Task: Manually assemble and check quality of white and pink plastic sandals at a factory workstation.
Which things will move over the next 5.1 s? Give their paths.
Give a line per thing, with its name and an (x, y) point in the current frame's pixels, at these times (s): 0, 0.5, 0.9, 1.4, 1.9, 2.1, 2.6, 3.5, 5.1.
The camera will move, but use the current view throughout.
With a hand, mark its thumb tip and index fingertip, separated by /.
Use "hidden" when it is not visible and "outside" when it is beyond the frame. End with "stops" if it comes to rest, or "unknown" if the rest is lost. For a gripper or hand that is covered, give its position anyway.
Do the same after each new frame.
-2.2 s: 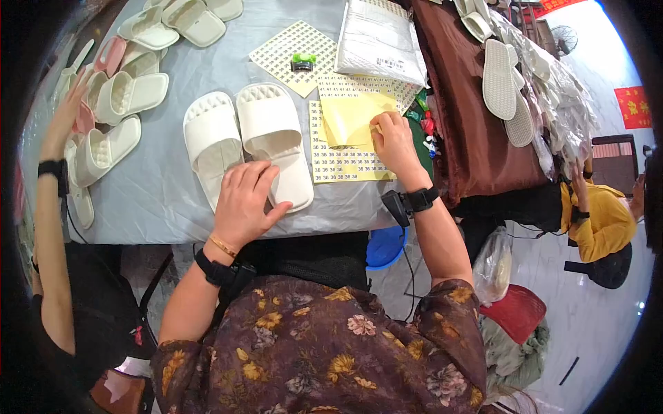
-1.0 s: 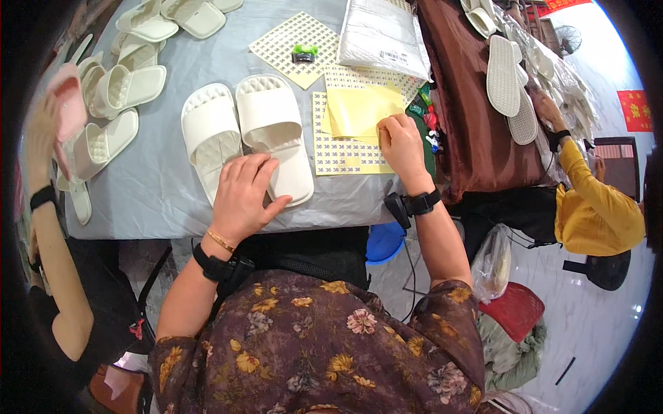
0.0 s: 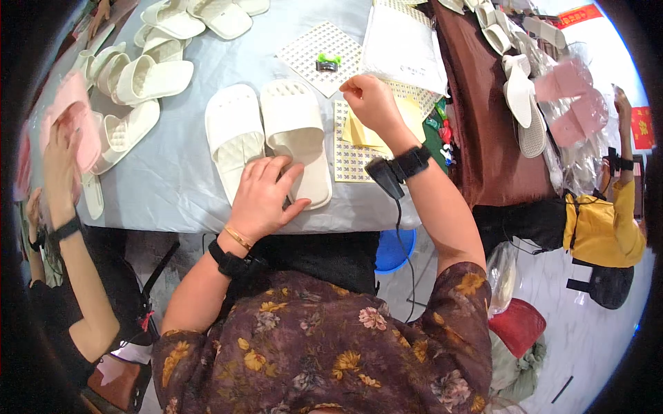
white sandal, left foot: (235, 137) (235, 137) (235, 137) (235, 137) (235, 137) (235, 137) (235, 137) (239, 141) (128, 52)
white sandal, right foot: (296, 142) (296, 142) (296, 142) (296, 142) (296, 142) (296, 142) (296, 142) (300, 140) (162, 33)
left hand: (304, 201)/(299, 168) (308, 202)/(301, 168) (309, 201)/(303, 168) (308, 201)/(302, 167) (308, 201)/(300, 167) (309, 199)/(300, 164) (308, 199)/(298, 163) (299, 194)/(292, 165) (228, 148)/(221, 129)
right hand: (347, 92)/(345, 91) (341, 79)/(338, 80) (344, 81)/(340, 78) (342, 81)/(340, 78) (342, 101)/(349, 96) (337, 141)/(341, 138) (313, 163)/(317, 162) (339, 145)/(343, 144) (416, 146)/(414, 142)

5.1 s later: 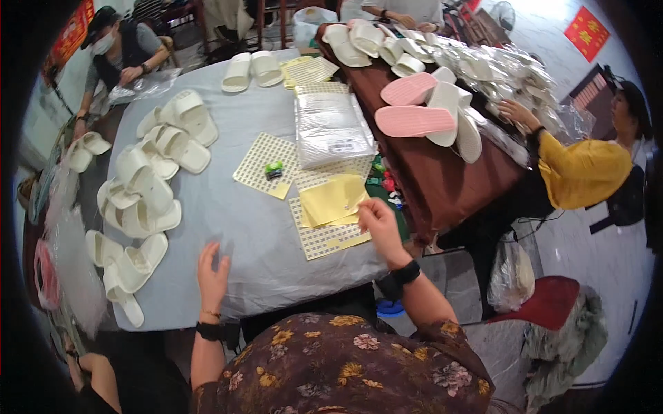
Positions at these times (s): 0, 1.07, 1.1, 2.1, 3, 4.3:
pink sandal, left foot: (409, 89) (403, 89) (405, 88) (246, 244) (233, 263) (226, 256)
pink sandal, right foot: (414, 121) (441, 89) (450, 89) (263, 185) (270, 244) (268, 242)
left hand: (225, 259)/(216, 246) (242, 267)/(234, 256) (242, 267)/(233, 256) (269, 271)/(221, 245) (236, 266)/(209, 248) (278, 278)/(273, 262)
right hand: (361, 210)/(359, 207) (449, 101)/(456, 100) (456, 97)/(463, 97) (296, 171)/(287, 174) (284, 229)/(283, 215) (290, 264)/(294, 258)

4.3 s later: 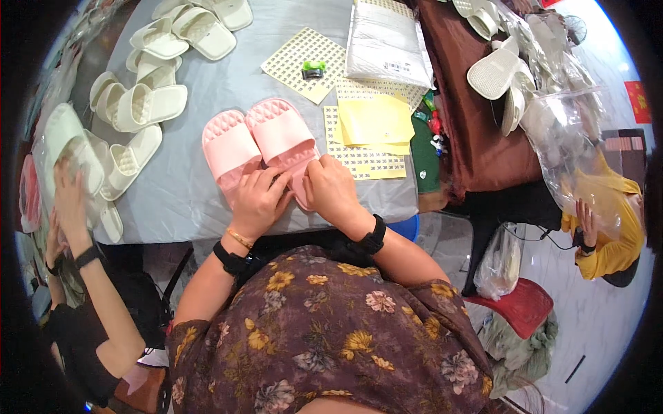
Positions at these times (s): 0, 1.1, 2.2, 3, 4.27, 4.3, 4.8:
pink sandal, left foot: (232, 155) (232, 155) (232, 155) (236, 157) (106, 127) stops
pink sandal, right foot: (288, 148) (288, 148) (288, 148) (292, 149) (135, 84) stops
white sandal, left foot: (494, 70) (494, 70) (494, 70) (494, 70) (492, 70) (491, 68) (478, 34)
white sandal, right foot: (515, 107) (515, 107) (515, 107) (515, 107) hidden hidden (451, 106)
left hand: (290, 194)/(289, 174) (291, 193)/(290, 174) (291, 190)/(290, 175) (298, 180)/(276, 153) (230, 183)/(222, 165) (232, 182)/(224, 164) (253, 187)/(226, 148)
right hand: (307, 180)/(313, 175) (308, 164)/(315, 166) (307, 165)/(317, 159) (316, 160)/(319, 155) (489, 103)/(499, 82) (491, 101)/(497, 81) (543, 71)/(537, 59)

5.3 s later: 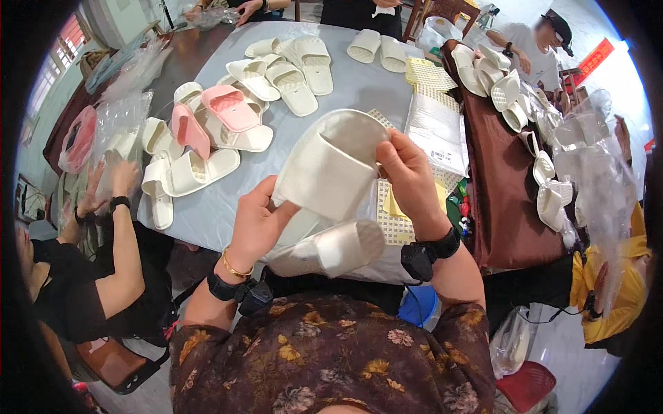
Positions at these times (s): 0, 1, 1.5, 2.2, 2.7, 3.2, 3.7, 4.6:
white sandal, left foot: (326, 171) (282, 202) (304, 203) (302, 191) stops
white sandal, right foot: (326, 249) (341, 208) (348, 199) stops
left hand: (300, 206)/(295, 179) (275, 217)/(266, 199) (302, 224)/(286, 195) (337, 235)/(340, 209) (338, 238)/(341, 215) (339, 241)/(344, 224) unknown
right hand: (379, 148)/(367, 136) (356, 203)/(358, 189) (366, 203)/(369, 195) (346, 216)/(350, 217) (347, 222)/(351, 220) (382, 186)/(381, 193) (378, 170)/(380, 171) (390, 155)/(391, 152)

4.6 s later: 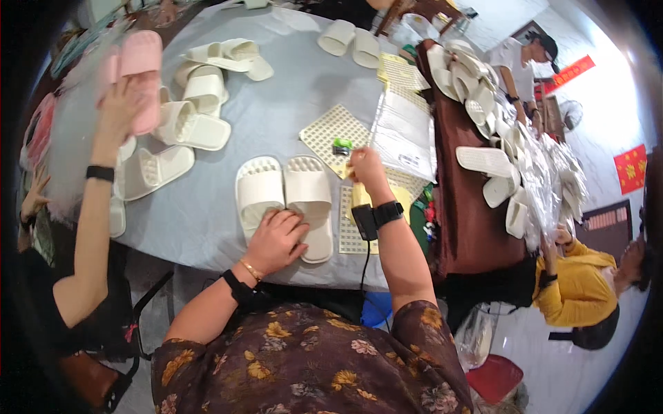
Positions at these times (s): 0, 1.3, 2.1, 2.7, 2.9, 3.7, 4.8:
white sandal, left foot: (260, 199) (260, 199) (260, 199) (260, 199) (260, 199) (260, 199) (222, 186)
white sandal, right foot: (309, 205) (309, 205) (309, 205) (309, 205) (309, 205) (309, 205) (272, 196)
left hand: (305, 247)/(307, 228) (297, 244)/(303, 224) (302, 246)/(305, 224) (305, 246)/(307, 225) (305, 244)/(308, 224) (304, 241)/(314, 226) (281, 204)/(254, 191)
right hand: (356, 156)/(357, 152) (385, 220)/(387, 216) (380, 212)/(381, 210) (319, 224)/(322, 222) (321, 222)/(323, 217) (321, 230)/(322, 223) (360, 235)/(359, 233)

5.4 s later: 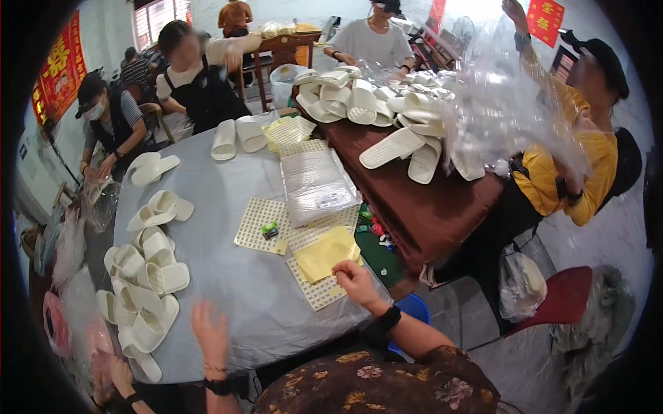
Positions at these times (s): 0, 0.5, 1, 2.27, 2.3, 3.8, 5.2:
white sandal, right foot: (392, 148) (392, 148) (392, 148) (285, 248) (281, 256) (277, 285) (277, 285)
white sandal, left foot: (425, 160) (425, 160) (425, 160) (256, 279) (254, 287) (241, 306) (241, 306)
left hand: (221, 317)/(206, 302) (253, 329)/(237, 317) (255, 329)/(239, 317) (262, 303)/(228, 285) (258, 306)/(229, 289) (293, 324)/(282, 304) (293, 324)/(281, 305)
right hand: (339, 272)/(336, 270) (393, 170)/(394, 171) (399, 157)/(398, 160) (348, 270)/(323, 251) (340, 275)/(317, 258) (299, 307)/(296, 304) (295, 302)/(299, 301)

